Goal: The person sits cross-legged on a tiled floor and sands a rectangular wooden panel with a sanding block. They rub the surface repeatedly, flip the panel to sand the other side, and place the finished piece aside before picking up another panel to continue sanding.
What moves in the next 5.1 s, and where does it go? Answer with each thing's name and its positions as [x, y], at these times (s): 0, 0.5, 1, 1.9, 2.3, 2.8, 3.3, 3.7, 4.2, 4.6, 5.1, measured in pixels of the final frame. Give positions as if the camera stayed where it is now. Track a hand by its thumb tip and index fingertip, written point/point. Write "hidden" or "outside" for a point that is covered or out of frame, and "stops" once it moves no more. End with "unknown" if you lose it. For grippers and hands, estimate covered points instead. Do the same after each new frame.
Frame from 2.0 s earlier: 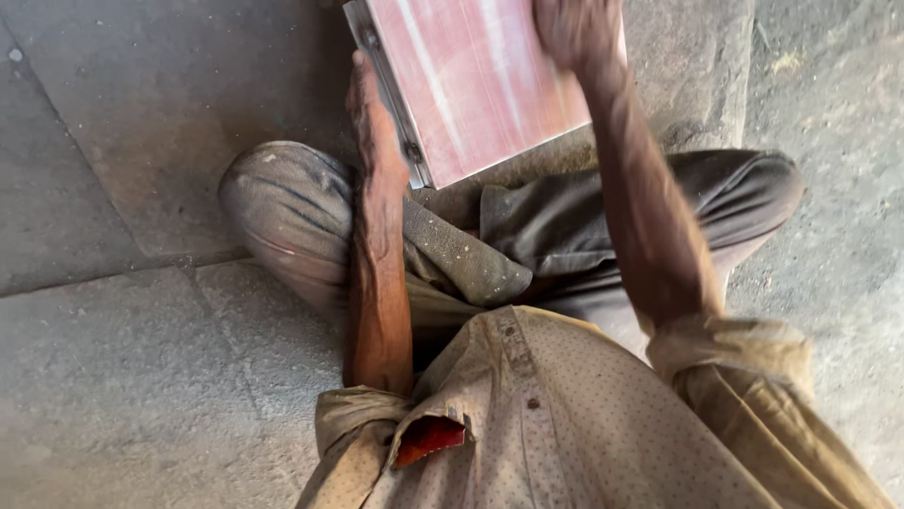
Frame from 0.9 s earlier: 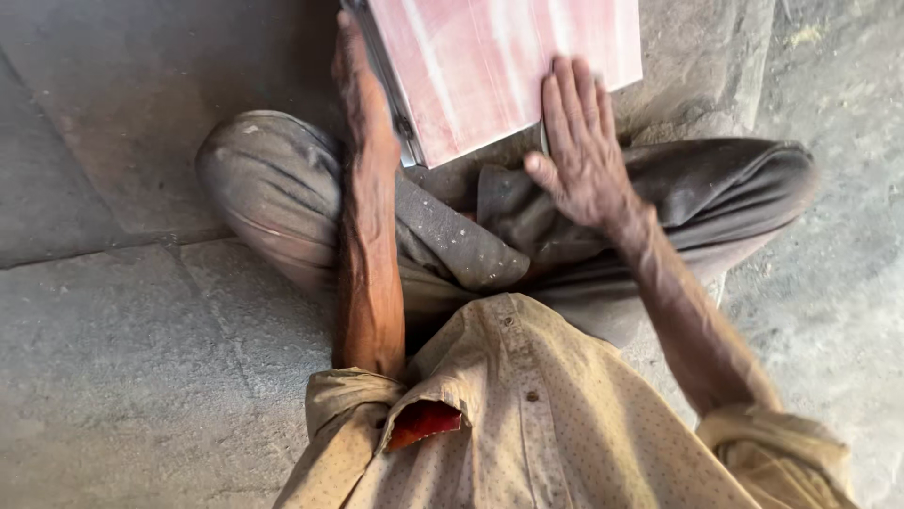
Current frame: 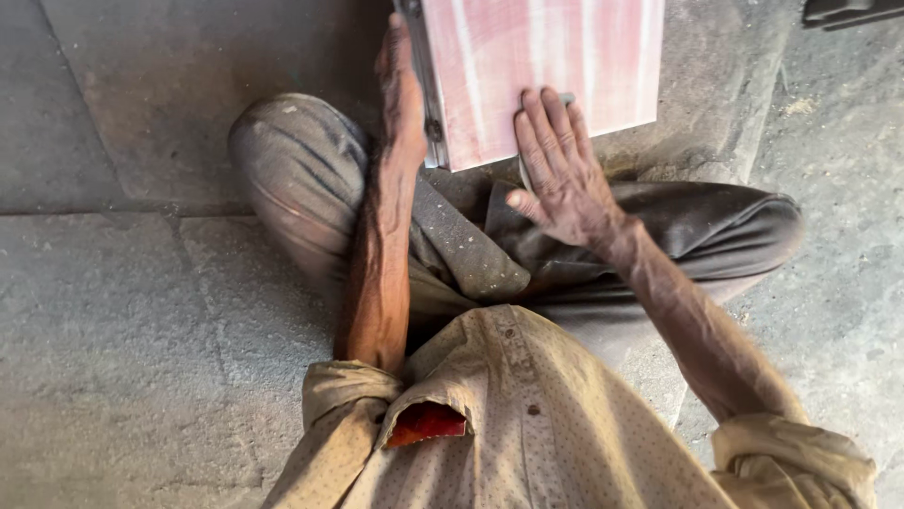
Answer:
pink sanded box-shaped panel: [537, 68] [543, 60] [556, 37] [554, 45] [555, 47] [561, 44] [560, 64] [539, 70] [554, 65] [547, 69] [577, 62]
sanding block: [544, 141] hidden hidden hidden hidden hidden hidden hidden hidden hidden [440, 63]
left hand: [392, 32]/[402, 23] [400, 35]/[412, 27] [407, 30]/[417, 22] [416, 40]/[420, 25] [418, 34]/[426, 21] [418, 38]/[424, 16] [415, 22]/[433, 3] [415, 52]/[430, 44] [407, 43]/[429, 30] [412, 38]/[424, 29] [416, 39]/[429, 34]
right hand: [499, 166]/[512, 75] [460, 182]/[459, 90] [461, 157]/[470, 65] [451, 173]/[476, 89] [458, 184]/[484, 101] [437, 167]/[469, 82] [482, 46]/outside [544, 41]/outside [479, 141]/[506, 72] [521, 101]/[557, 50] [485, 87]/[512, 17]

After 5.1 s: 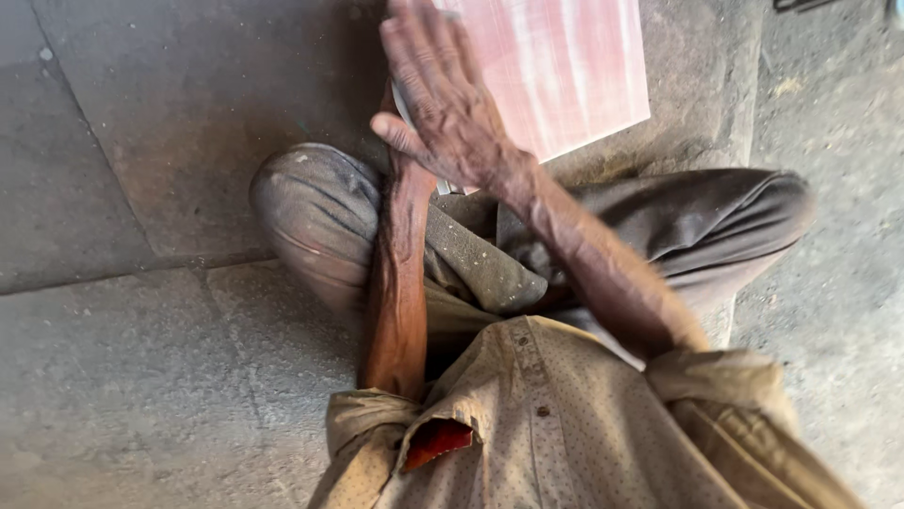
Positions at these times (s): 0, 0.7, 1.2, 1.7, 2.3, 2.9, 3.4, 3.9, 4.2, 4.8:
pink sanded box-shaped panel: [544, 73] [520, 83] [534, 80] [522, 76] [515, 76] [515, 82] [511, 79] [513, 79] [509, 80] [503, 88]
left hand: [385, 71]/[398, 63] [389, 73]/[393, 65] [388, 80]/[403, 64] [385, 73]/[405, 56] [383, 76]/[415, 62] [384, 74]/[407, 59] [379, 71]/[396, 57] [381, 74]/[391, 61] [381, 73]/[397, 63] [383, 79]/[384, 75]
right hand: [456, 110]/[473, 42] [504, 63]/outside [420, 99]/[426, 21] [428, 161]/[438, 70] [412, 129]/[433, 44] [450, 141]/[490, 71] [472, 175]/[508, 112] [486, 140]/[521, 82] [509, 136]/[552, 86] [537, 65]/[585, 25]

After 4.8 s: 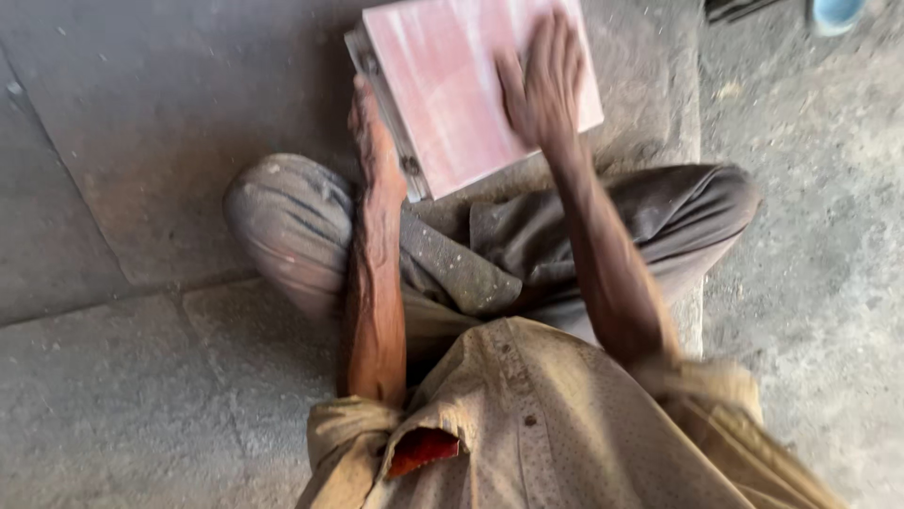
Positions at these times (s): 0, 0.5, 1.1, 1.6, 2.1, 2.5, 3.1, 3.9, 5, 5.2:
pink sanded box-shaped panel: [477, 88] [476, 98] [475, 87] [473, 89] [506, 80] [503, 88] [494, 88] [503, 92] [482, 94] [497, 83]
sanding block: hidden [526, 34] [532, 78] [537, 114] [372, 59] hidden hidden hidden hidden hidden
left hand: [359, 85]/[361, 83] [356, 88]/[366, 83] [350, 80]/[352, 79] [350, 85]/[356, 82] [360, 89]/[370, 83] [363, 89]/[371, 79] [365, 100]/[377, 81] [366, 91]/[384, 78] [366, 105]/[357, 89] [372, 116]/[365, 79]
right hand: [508, 63]/[552, 22] [506, 35]/outside [508, 67]/[554, 27] [502, 89]/[551, 35] [390, 104]/[407, 24] [393, 103]/[412, 25] [444, 103]/[462, 31] [462, 152]/[469, 94] [425, 56]/outside [375, 140]/[385, 63]

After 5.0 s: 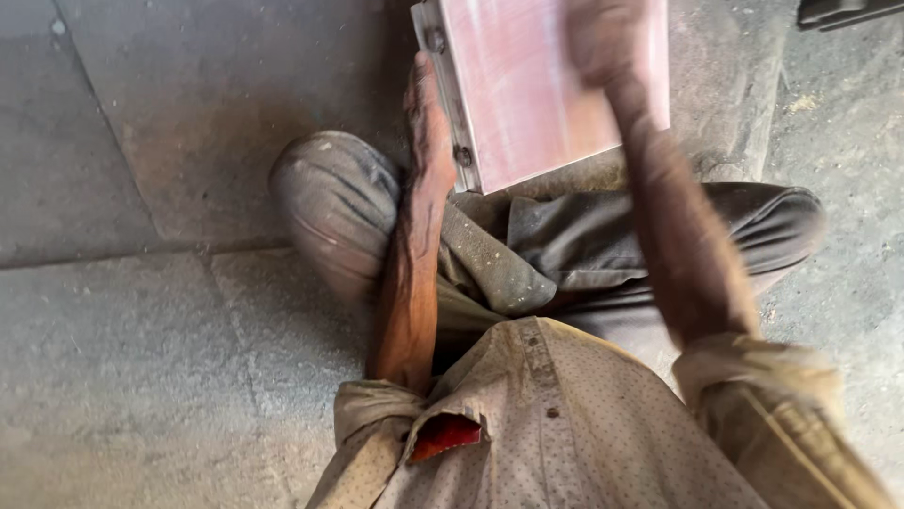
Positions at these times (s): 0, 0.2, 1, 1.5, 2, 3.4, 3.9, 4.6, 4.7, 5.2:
pink sanded box-shaped panel: [544, 82] [563, 72] [563, 63] [552, 75] [552, 65] [551, 71] [544, 67] [544, 69] [543, 70] [547, 77]
left hand: [423, 79]/[412, 61] [427, 91]/[423, 51] [426, 65]/[439, 49] [427, 66]/[430, 55] [425, 52]/[427, 50] [424, 54]/[424, 49] [423, 53]/[432, 46] [421, 51]/[428, 43] [421, 57]/[426, 49] [424, 65]/[425, 50]
right hand: [497, 34]/outside [433, 118]/[455, 37] [441, 94]/[466, 8] [558, 21]/outside [613, 56]/[664, 27] [603, 23]/outside [596, 117]/[641, 83] [557, 118]/[605, 55] [572, 85]/[620, 14] [502, 60]/outside

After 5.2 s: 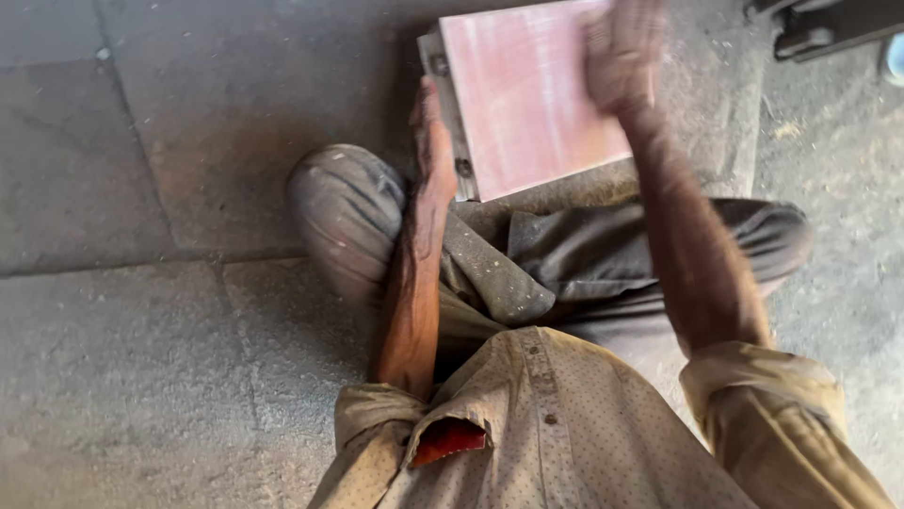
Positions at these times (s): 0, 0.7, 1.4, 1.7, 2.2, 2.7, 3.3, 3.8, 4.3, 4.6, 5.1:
pink sanded box-shaped panel: [534, 96] [553, 76] [537, 82] [533, 77] [559, 64] outside outside outside outside stops
sanding block: hidden hidden hidden hidden [734, 185] [786, 192] [798, 211] [782, 214] [759, 198] [720, 198] [736, 188]
left hand: [421, 88]/[423, 78] [421, 74]/[431, 64] [424, 75]/[433, 67] [414, 63]/[428, 63] [453, 22]/[452, 8] outside outside unknown
right hand: [491, 80]/[525, 14] [491, 133]/[521, 64] [596, 50]/[641, 14] [554, 157]/[571, 112] [762, 205]/[773, 147] [796, 215]/[831, 156] [823, 228]/[849, 169] [814, 228]/[832, 166] [785, 212]/[800, 163] [737, 206]/[749, 165] [754, 194]/[767, 154]

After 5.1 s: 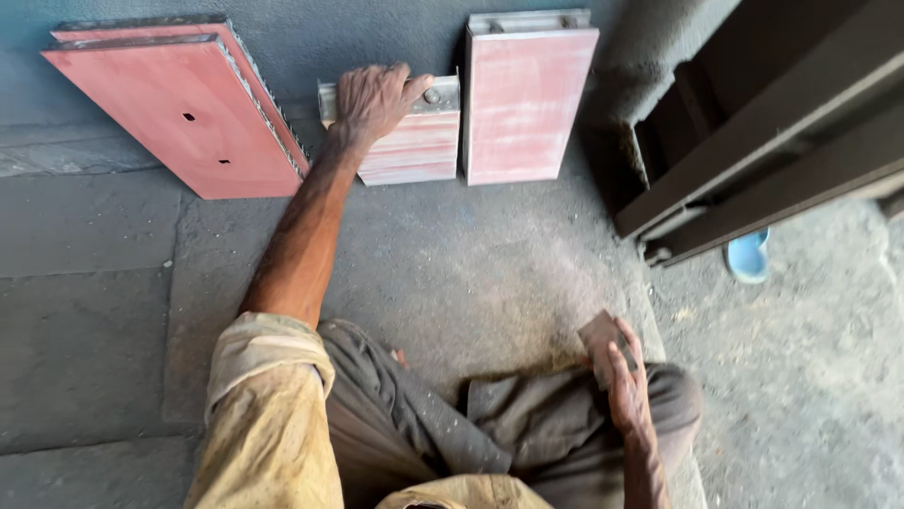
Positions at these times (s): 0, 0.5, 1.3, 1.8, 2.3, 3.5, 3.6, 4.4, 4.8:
pink and white streaked box-shaped panel: [403, 134] [443, 216] [492, 302] [506, 300] [520, 297] [504, 298] [493, 302] [497, 306] [487, 300]
sanding block: [605, 346] [610, 329] hidden hidden [458, 316] [559, 303] [569, 302] [578, 321] hidden
left hand: [427, 81]/[393, 95] [411, 159]/[384, 178] [419, 293]/[420, 294] [421, 288]/[424, 291] [423, 282]/[420, 289] [416, 294]/[417, 297] [414, 295]/[418, 299] [414, 299]/[411, 313] [397, 294]/[403, 306]
right hand: [613, 347]/[616, 321] [608, 338]/[616, 307] [520, 319]/[540, 256] [557, 311]/[570, 266] [512, 323]/[520, 272] [510, 322]/[520, 268] [534, 301]/[558, 253] [529, 329]/[540, 287] [539, 316]/[538, 291]

